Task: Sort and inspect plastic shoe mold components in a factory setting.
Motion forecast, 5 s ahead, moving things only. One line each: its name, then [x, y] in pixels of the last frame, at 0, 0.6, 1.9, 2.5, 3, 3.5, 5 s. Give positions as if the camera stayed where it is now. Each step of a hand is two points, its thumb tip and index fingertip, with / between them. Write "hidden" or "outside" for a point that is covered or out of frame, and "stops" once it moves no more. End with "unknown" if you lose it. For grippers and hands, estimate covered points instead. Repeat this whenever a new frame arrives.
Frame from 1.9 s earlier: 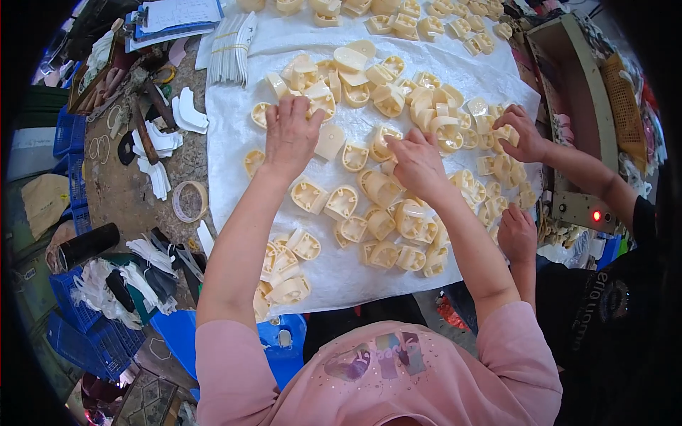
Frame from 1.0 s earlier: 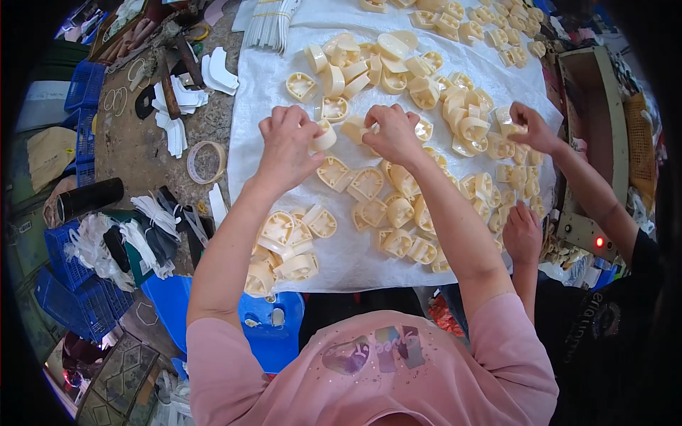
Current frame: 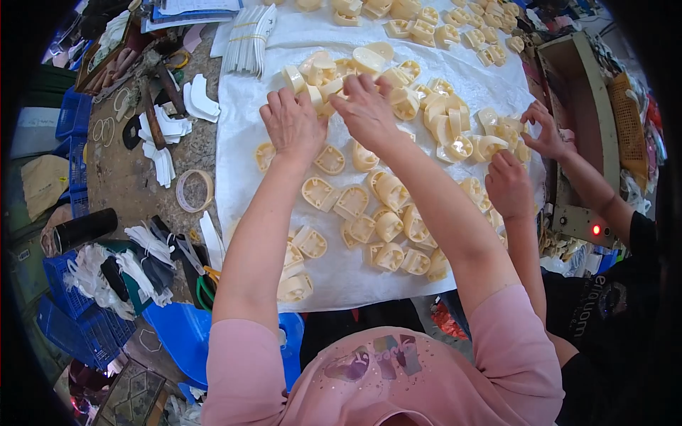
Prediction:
cream plastic heel block: [311, 98] [296, 130] [315, 127] stops
cream plastic heel block: [335, 94] [352, 119] [405, 131] [409, 144] [425, 176] [431, 177] hidden
left hand: [318, 119]/[307, 101] [292, 128]/[279, 126] [288, 119]/[285, 107] [325, 104]/[321, 86] [300, 74]/[287, 70] [262, 101]/[247, 94] [400, 162]/[408, 148]
right hand: [345, 111]/[341, 107] [358, 123]/[362, 115] [419, 140]/[418, 141] [418, 156]/[427, 161] [439, 186]/[446, 187] [442, 186]/[441, 187] [414, 110]/[419, 101]

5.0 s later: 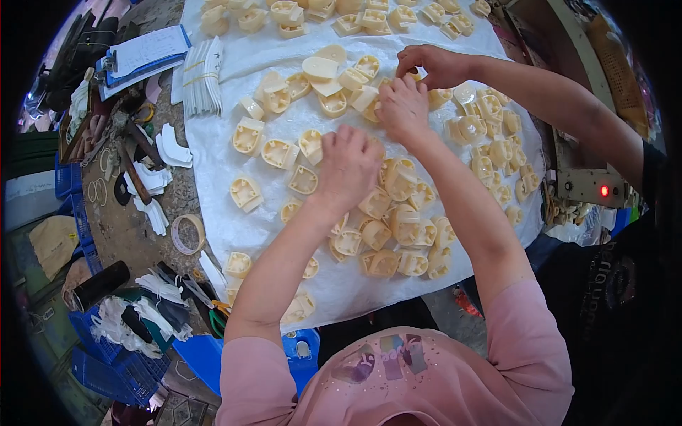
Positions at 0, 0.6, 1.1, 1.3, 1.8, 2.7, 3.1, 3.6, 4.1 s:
cream plastic heel block: hidden [412, 148] [424, 141] stops
left hand: [374, 167]/[379, 150] [278, 99]/[262, 88] [296, 187]/[286, 180] [293, 185]/[285, 173] [299, 124]/[307, 116] [282, 177]/[287, 162] [275, 165]/[275, 157] [263, 167]/[256, 156] [321, 195]/[328, 176]
right hand: [380, 107]/[384, 96] [424, 166]/[430, 162] [404, 214]/[408, 203] [403, 219]/[412, 203] [426, 200]/[429, 187] [451, 221]/[446, 197] [458, 281]/[469, 259] [444, 291]/[454, 271] [449, 292]/[448, 282]

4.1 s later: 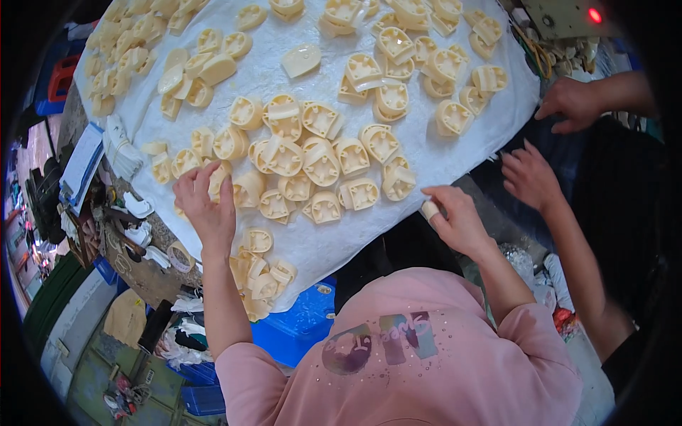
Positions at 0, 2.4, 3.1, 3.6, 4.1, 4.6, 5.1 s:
cream plastic heel block: [300, 61] [300, 61] [300, 61] [300, 61] [300, 61] [306, 67] [320, 55]
cream plastic heel block: hidden [234, 37] [315, 41] [404, 92] [364, 73] hidden hidden
cream plastic heel block: [155, 148] [155, 148] [155, 148] [155, 148] [155, 148] [162, 142] [168, 137]
left hand: [225, 180]/[216, 163] [188, 91]/[175, 91] [166, 96]/[166, 82] [309, 128]/[308, 105] [329, 142]/[326, 133] [158, 155]/[152, 154] [157, 148]/[153, 134]
right hand: [430, 211]/[426, 199] [250, 33]/[252, 25] [333, 31]/[334, 34] [427, 86]/[422, 83] [384, 68]/[377, 50] [300, 62]/[294, 64] [325, 47]/[328, 46]

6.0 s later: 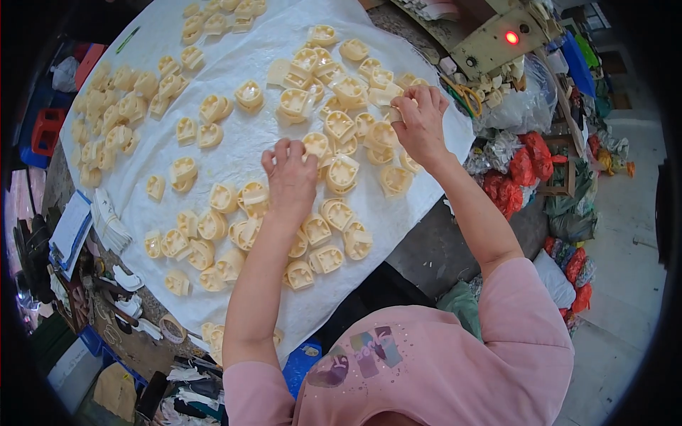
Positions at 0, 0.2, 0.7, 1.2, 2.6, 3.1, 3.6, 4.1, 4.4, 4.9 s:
cream plastic heel block: [156, 187] [156, 187] [156, 187] [156, 187] [156, 187] [156, 187] [156, 187] [159, 185] [163, 186] [197, 201]
cream plastic heel block: hidden hidden hidden hidden [180, 180] [180, 180] [180, 180] [187, 178] [187, 181] [248, 128]
left hand: [307, 170]/[311, 162] [307, 181]/[311, 169] [291, 209]/[283, 189] [285, 292]/[255, 281] [322, 322]/[316, 309] [323, 325]/[317, 315] [193, 269]/[181, 258] [160, 191]/[154, 204] [162, 191]/[155, 206] [188, 201]/[179, 201]
right hand: [396, 120]/[393, 106] [417, 137]/[417, 126] [413, 216]/[410, 200] [420, 231]/[418, 207] [274, 137]/[269, 134] [213, 159]/[204, 156] [214, 145]/[200, 142] [188, 169]/[183, 167] [189, 167]/[185, 168] [256, 107]/[251, 108]

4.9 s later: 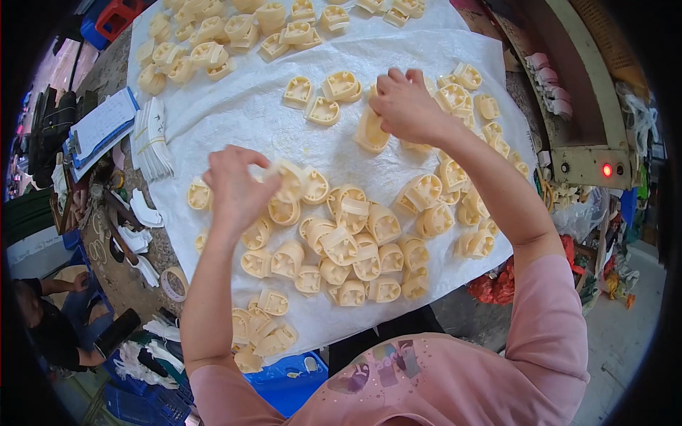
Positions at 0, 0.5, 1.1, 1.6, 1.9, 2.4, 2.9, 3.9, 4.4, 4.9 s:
cream plastic heel block: [371, 130] [371, 145] hidden hidden hidden hidden hidden hidden hidden hidden
cream plastic heel block: [297, 92] [297, 92] [293, 96] [397, 136] [445, 136] [445, 133] [467, 145] hidden hidden hidden
cream plastic heel block: [323, 111] [323, 112] [371, 113] [465, 167] [489, 173] [510, 191] [494, 203] hidden hidden hidden
left hand: [271, 171]/[259, 165] [302, 187]/[293, 174] [288, 113]/[290, 103] [383, 148]/[387, 143] [429, 151]/[433, 147] [427, 147]/[437, 127] [419, 187]/[440, 157] [436, 316]/[455, 298] [441, 273]/[459, 262] [443, 275]/[453, 270]
right hand: [389, 114]/[382, 111] [351, 117]/[345, 113] [379, 136]/[373, 128] [467, 191]/[465, 179] [480, 198]/[482, 186] [500, 213]/[503, 202] [494, 231]/[487, 214] [468, 273]/[475, 254] [479, 258]/[487, 240] [490, 252]/[489, 241]

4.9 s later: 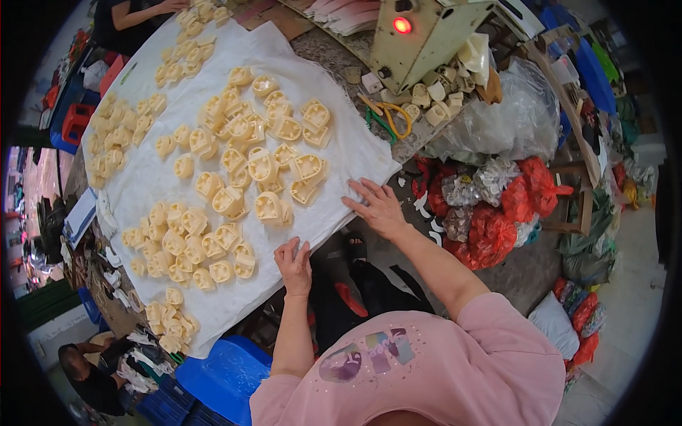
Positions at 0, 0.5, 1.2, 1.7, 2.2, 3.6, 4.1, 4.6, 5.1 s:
left hand: [307, 252]/[308, 243] [296, 293]/[289, 286] [232, 301]/[226, 298] [229, 284]/[225, 284] [226, 284]/[225, 284] [218, 300]/[216, 296] [209, 323]/[200, 293] [187, 345]/[165, 299] [202, 357]/[165, 300]
right hand: [359, 212]/[344, 201] [388, 200]/[366, 186] [301, 257]/[291, 246] [274, 249]/[273, 241] [270, 241]/[272, 236] [238, 233]/[230, 217] [160, 257]/[170, 240] [134, 279]/[139, 230] [152, 259]/[141, 213]

